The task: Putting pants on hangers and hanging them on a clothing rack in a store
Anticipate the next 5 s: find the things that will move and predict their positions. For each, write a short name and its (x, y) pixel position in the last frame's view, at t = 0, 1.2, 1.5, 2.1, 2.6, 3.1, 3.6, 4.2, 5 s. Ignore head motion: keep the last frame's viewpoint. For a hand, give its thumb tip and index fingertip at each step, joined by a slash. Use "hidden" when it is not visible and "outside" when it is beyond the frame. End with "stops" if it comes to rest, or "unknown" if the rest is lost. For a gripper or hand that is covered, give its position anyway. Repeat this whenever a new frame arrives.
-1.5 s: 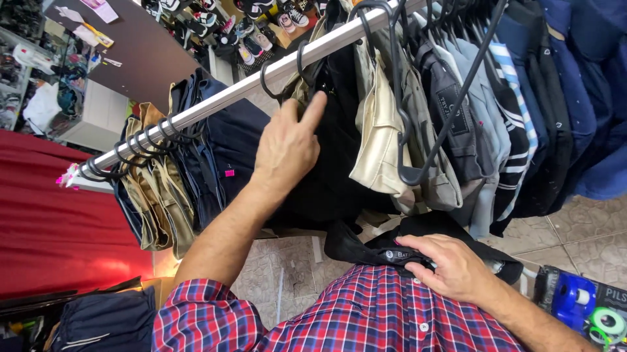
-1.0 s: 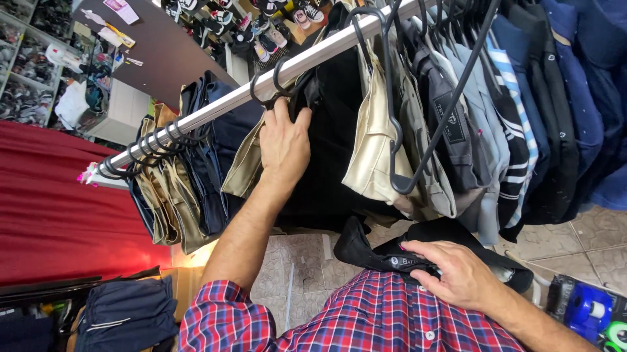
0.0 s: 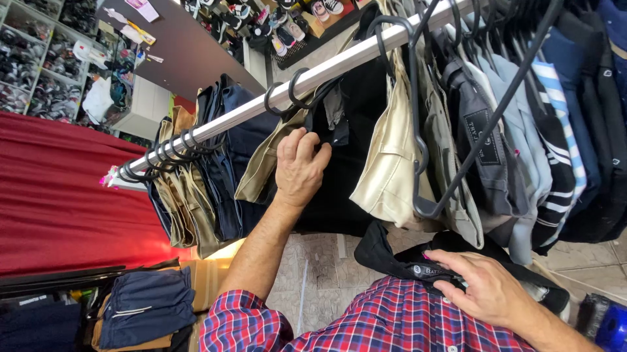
black pants with waistband label: (436, 258) (431, 255) (427, 251) (426, 248) (418, 248) (414, 250) (372, 226) (395, 274) (393, 244)
cream pants on a hanger: (389, 161) (389, 161) (389, 161) (389, 161) (408, 159) (410, 123) (424, 132) (437, 131) (405, 153)
black pants on a hanger: (343, 161) (331, 160) (330, 162) (301, 166) stops
small pink sticker tag: (426, 255) (418, 250) (415, 248) (414, 244) (412, 245) (410, 241) hidden hidden hidden
left hand: (320, 144)/(326, 147) (282, 119)/(285, 118) (283, 121)/(286, 119) (353, 157)/(335, 133) (400, 123)/(393, 89) (416, 161)/(407, 125) (456, 202)/(427, 166) (457, 200)/(464, 166) (393, 117)/(393, 83)
right hand: (436, 286)/(428, 253) (427, 283)/(420, 249) (424, 281)/(415, 249) (422, 276)/(416, 244) (416, 276)/(414, 245) (414, 272)/(413, 241) (423, 280)/(429, 264) (397, 284)/(410, 269) (403, 261)/(393, 244)

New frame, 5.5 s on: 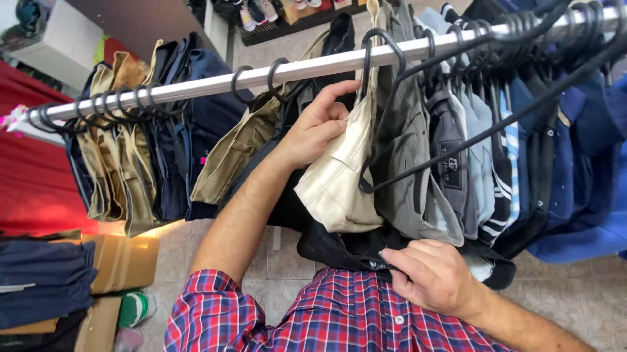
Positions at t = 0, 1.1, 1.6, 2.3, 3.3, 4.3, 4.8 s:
black pants with waistband label: (382, 249) (373, 252) (390, 250) (385, 239) (386, 233) (360, 313) (278, 216)
left hand: (345, 125)/(356, 86) (357, 94)/(354, 99) (326, 106)/(337, 101) (329, 105)/(336, 88) (334, 241)/(341, 205) outside unknown
right hand: (396, 261)/(387, 250) (388, 256)/(382, 240) (387, 251)/(384, 232) (391, 239)/(384, 222) (372, 225)/(372, 201) unknown

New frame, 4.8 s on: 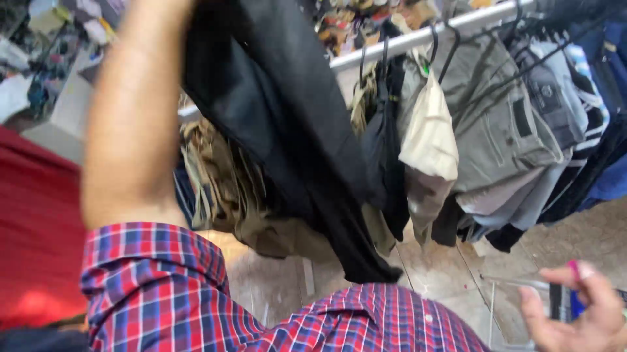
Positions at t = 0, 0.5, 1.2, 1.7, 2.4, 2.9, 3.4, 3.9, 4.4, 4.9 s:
black pants with waistband label: (372, 192) (283, 127) (452, 274) stops
small pink sticker tag: (575, 271) (493, 304) outside outside hidden hidden hidden hidden hidden hidden
right hand: (523, 290)/(575, 265) (479, 321)/(501, 304) outside outside outside outside outside outside outside outside

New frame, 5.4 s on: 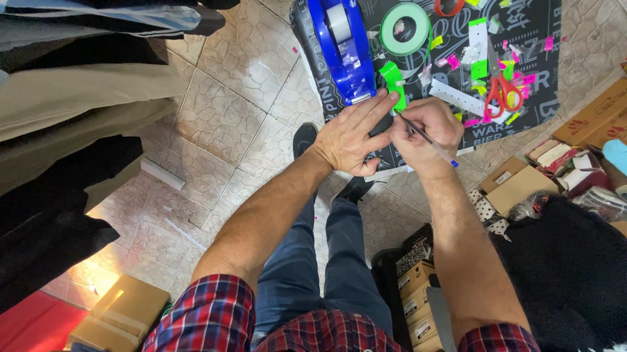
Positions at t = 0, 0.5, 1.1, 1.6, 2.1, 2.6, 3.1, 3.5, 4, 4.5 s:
clear ballpoint pen with blue end: (425, 138) (424, 138) (429, 140) (425, 140) (428, 142) (426, 140) (430, 143) (431, 141) (429, 141) (451, 163)
left hand: (381, 161)/(402, 128) (381, 160)/(402, 127) (382, 161)/(403, 128) (382, 160)/(403, 130) (381, 160)/(403, 128) (382, 160)/(405, 128) (381, 160)/(406, 126) (381, 161)/(406, 126) (381, 161)/(407, 126) (382, 160)/(408, 116)
right hand: (398, 111)/(404, 115) (399, 111)/(404, 116) (401, 112)/(408, 116) (400, 111)/(406, 116) (403, 111)/(409, 116) (403, 110)/(408, 115) (406, 108)/(413, 115) (408, 108)/(414, 115) (410, 108)/(416, 115) (421, 120)/(429, 124)

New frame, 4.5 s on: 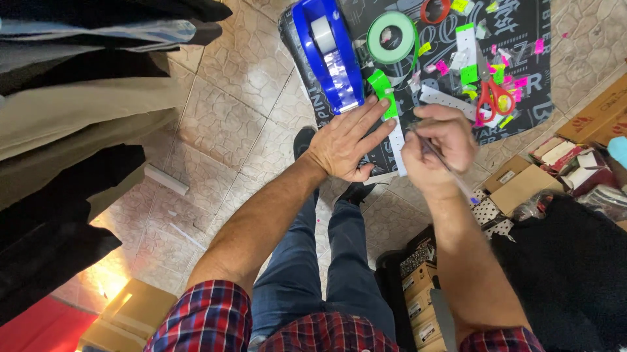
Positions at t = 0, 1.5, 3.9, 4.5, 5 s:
black pants with waistband label: (49, 259) (49, 259) outside outside outside
right hand: (411, 126)/(419, 129) (405, 132)/(397, 128) outside unknown

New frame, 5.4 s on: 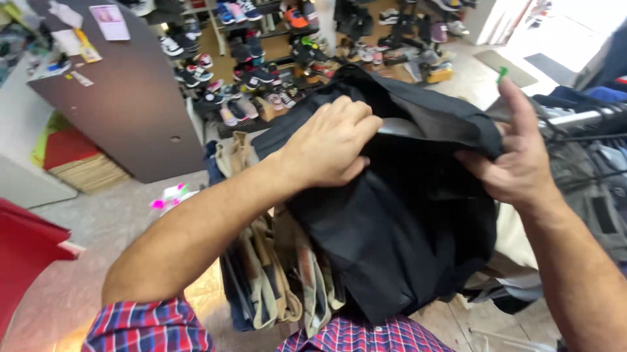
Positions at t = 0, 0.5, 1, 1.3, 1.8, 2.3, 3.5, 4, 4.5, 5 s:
black pants with waistband label: (392, 200) (391, 190) (393, 206) (386, 200) (387, 214) (390, 207) (394, 205) stops
small green sticker label: (503, 73) (499, 82) (489, 90) (489, 90) (401, 2) (384, 37) (377, 45) (380, 43) (386, 50) hidden
left hand: (363, 164)/(374, 127) (390, 198)/(383, 205) (380, 93)/(366, 81) (363, 105)/(350, 87) (351, 114)/(363, 106) (379, 113)/(370, 98) (369, 111)/(371, 97) (372, 122)/(381, 104) (360, 128)/(372, 121) (357, 128)/(366, 128)
right hand: (461, 153)/(505, 80) (463, 150)/(503, 91) (466, 156)/(492, 99) (469, 160)/(496, 100) (403, 114)/(416, 2) (397, 98)/(387, 41) (397, 105)/(384, 37) (398, 105)/(386, 40) (399, 110)/(388, 47) (404, 101)/(397, 58)

